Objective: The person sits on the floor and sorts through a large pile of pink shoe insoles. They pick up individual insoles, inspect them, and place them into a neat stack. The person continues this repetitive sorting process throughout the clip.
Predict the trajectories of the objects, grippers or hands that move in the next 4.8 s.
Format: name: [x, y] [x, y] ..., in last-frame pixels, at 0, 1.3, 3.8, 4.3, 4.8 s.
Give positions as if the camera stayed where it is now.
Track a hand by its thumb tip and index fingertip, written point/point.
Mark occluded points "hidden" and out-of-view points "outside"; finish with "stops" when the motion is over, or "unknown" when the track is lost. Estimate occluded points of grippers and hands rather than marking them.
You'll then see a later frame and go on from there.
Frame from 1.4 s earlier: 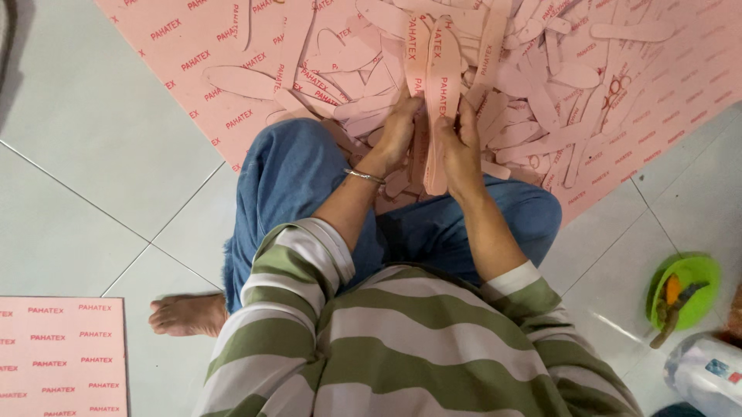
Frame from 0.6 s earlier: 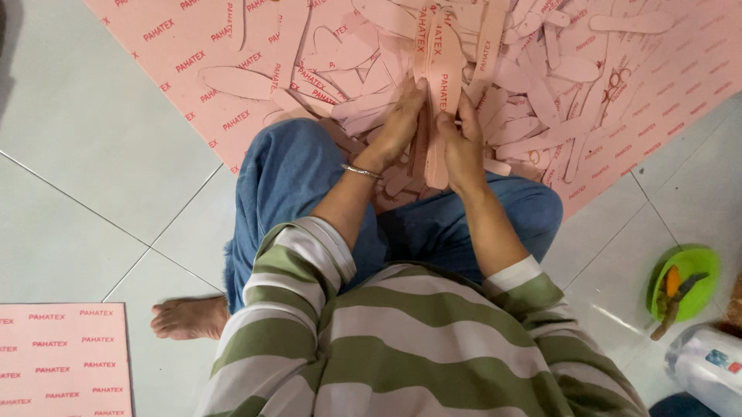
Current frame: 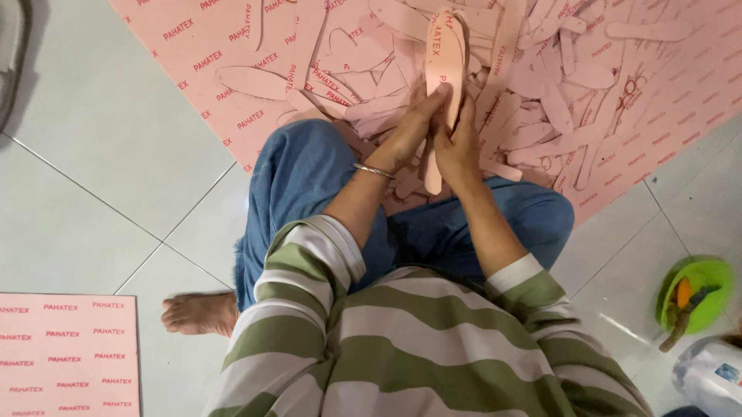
stack of pink insoles: [443, 95] [407, 110] [539, 152] [525, 148] [442, 78]
left hand: [443, 90]/[436, 73] [419, 95]/[430, 96] [540, 73]/[518, 69] [509, 63]/[495, 63] [459, 56]/[453, 54]
right hand: [437, 118]/[462, 85] [517, 136]/[518, 114] unknown

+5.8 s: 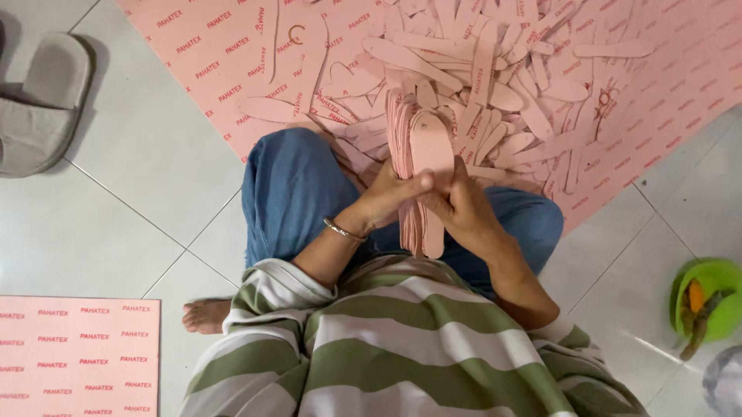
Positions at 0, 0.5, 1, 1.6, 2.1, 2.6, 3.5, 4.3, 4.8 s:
stack of pink insoles: [415, 171] [419, 186] [430, 203] [409, 200] [402, 192] [442, 247] [454, 221] [443, 205] [448, 212]
left hand: [425, 177]/[435, 154] [439, 202]/[445, 177] [450, 234]/[437, 161] [436, 236]/[441, 196] [425, 231]/[431, 206] [433, 296]/[467, 263] [454, 255]/[457, 214] [436, 254]/[445, 208] [443, 263]/[450, 214]
right hand: [421, 193]/[436, 157] [416, 219]/[442, 182] [409, 241]/[420, 190] [397, 253]/[408, 240] [450, 221]/[452, 189] [471, 221]/[462, 189] [478, 176]/[494, 150] [441, 205]/[443, 177] [436, 218]/[445, 169]

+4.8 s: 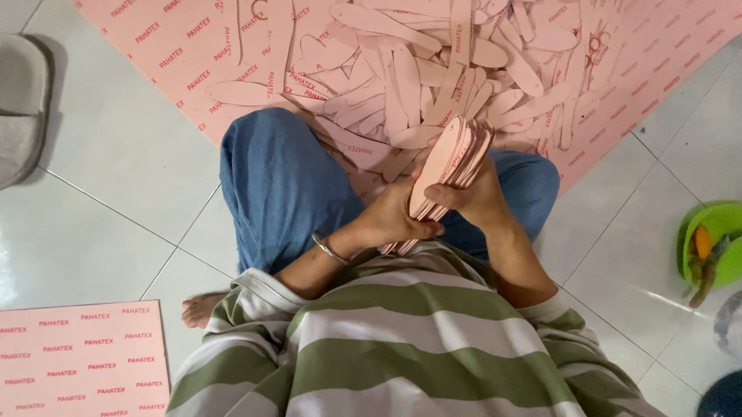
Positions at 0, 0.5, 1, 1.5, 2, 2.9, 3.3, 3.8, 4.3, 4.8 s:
stack of pink insoles: [442, 183] [431, 167] [444, 182] [449, 179] [433, 170] [444, 200] [434, 182] [425, 177] [428, 202] [410, 200]
thin rubber band: hidden hidden hidden hidden hidden hidden hidden [430, 212] [514, 167] hidden
left hand: [442, 235]/[444, 185] [428, 206]/[421, 174] [435, 208]/[423, 176] [432, 226]/[424, 193] [425, 213]/[410, 182] [427, 224]/[415, 193] [422, 215]/[409, 185] [410, 207]/[398, 176] [401, 211]/[409, 185] [391, 207]/[389, 185]
right hand: [428, 190]/[434, 139] [477, 167]/[444, 130] [434, 173]/[417, 146] [428, 182]/[405, 173] [426, 226]/[413, 207] [427, 221]/[423, 206] [430, 219]/[423, 207] [471, 204]/[461, 188] [540, 189]/[473, 155] [452, 236]/[443, 166]

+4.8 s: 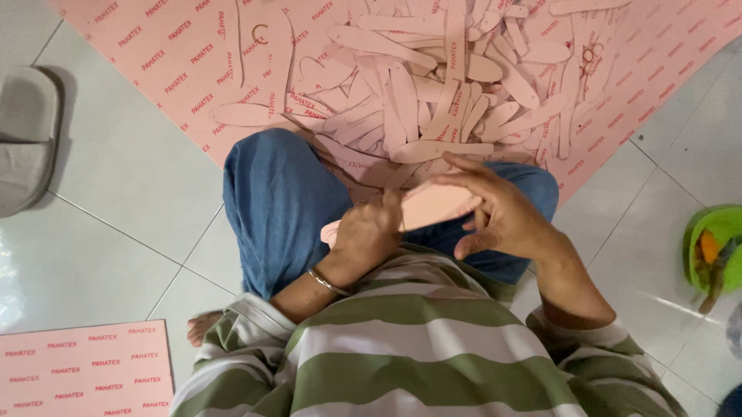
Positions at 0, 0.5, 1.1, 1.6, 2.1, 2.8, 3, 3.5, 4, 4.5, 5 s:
stack of pink insoles: [412, 212] [392, 166] [336, 163] [423, 198] [419, 200] [479, 174] [454, 164] [433, 173] [437, 163] [222, 99] hidden
thin rubber band: hidden hidden [395, 183] [468, 191] [467, 188] [466, 184] [432, 183] [417, 196] [425, 181] hidden hidden
left hand: [393, 220]/[391, 198] [409, 203]/[388, 174] [374, 191]/[370, 175] [407, 214]/[395, 193] [406, 216]/[395, 199] [440, 240]/[432, 213] [435, 237]/[433, 209] [428, 239]/[433, 230] [427, 218]/[419, 194] [227, 116]/[237, 113] outside
right hand: [455, 248]/[443, 178] [398, 207]/[394, 194] [476, 191]/[474, 204] [469, 219]/[436, 157] [428, 206]/[442, 159] [483, 187]/[484, 130] [434, 193]/[424, 162] [426, 187]/[403, 163] [438, 155]/[412, 144] [486, 177]/[477, 168] [490, 189]/[486, 181]

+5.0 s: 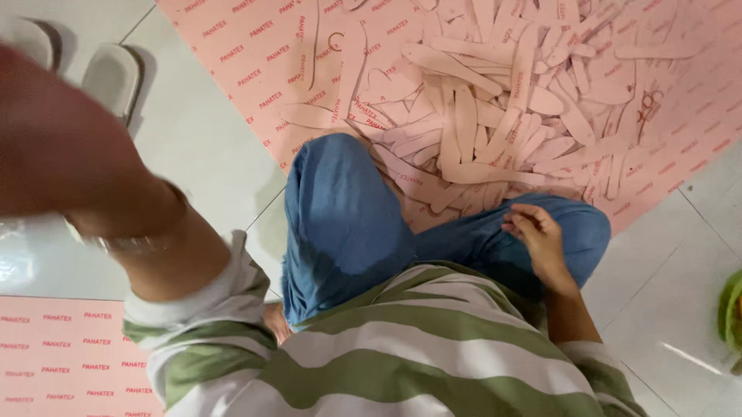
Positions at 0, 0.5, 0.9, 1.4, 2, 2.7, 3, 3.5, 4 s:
pink insole: hidden hidden hidden hidden hidden [394, 127] [414, 123] [418, 121] [430, 131]
pink insole: hidden hidden hidden hidden hidden hidden hidden [498, 115] [460, 137]
left hand: [13, 129]/[12, 67] [115, 386]/[94, 357] [225, 394]/[218, 367] [343, 156]/[348, 117] [406, 133]/[405, 123] [402, 116]/[404, 113] [385, 105]/[436, 108] [394, 103]/[446, 111] [410, 111]/[451, 120]
right hand: [518, 218]/[514, 210] [500, 219]/[497, 212] [498, 217]/[495, 211] [483, 202]/[487, 186] [473, 137]/[478, 113] [434, 180]/[437, 167] [452, 153]/[473, 133] [500, 129]/[507, 123] [473, 145]/[476, 138]

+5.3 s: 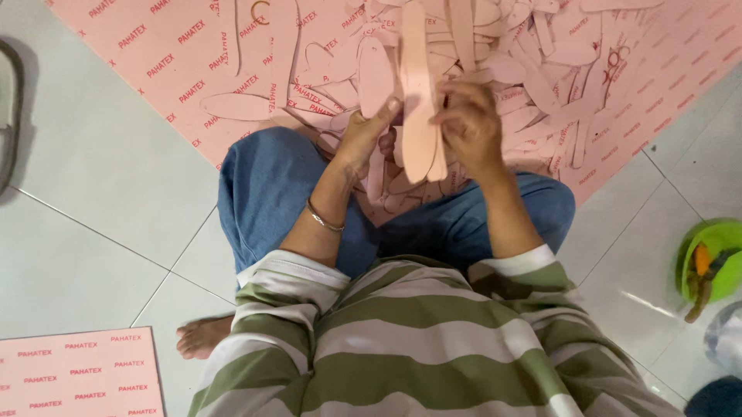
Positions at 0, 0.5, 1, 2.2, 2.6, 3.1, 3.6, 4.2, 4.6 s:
pink insole: [374, 102] [372, 101] [365, 94] [316, 92] [370, 95] [394, 106] [394, 107] [381, 93] [247, 80]
few long pink insoles: [420, 98] [410, 93] [403, 89] hidden hidden hidden hidden hidden hidden
pink insole: hidden hidden hidden hidden [471, 94] [452, 108] [450, 108] [422, 79] hidden
left hand: [396, 102]/[400, 115] [410, 113]/[404, 115] [396, 98]/[393, 109] [341, 79]/[345, 82] [397, 105]/[396, 105] [423, 140]/[423, 135] [424, 141]/[422, 137] [403, 110]/[402, 109] [283, 74]/[266, 66]
right hand: [439, 121]/[440, 118] [412, 144]/[432, 128] [470, 123]/[474, 112] [442, 166]/[436, 145] [468, 119]/[473, 119] [462, 125]/[461, 120] [460, 128]/[462, 122] [417, 122]/[417, 111] [390, 137]/[391, 103]

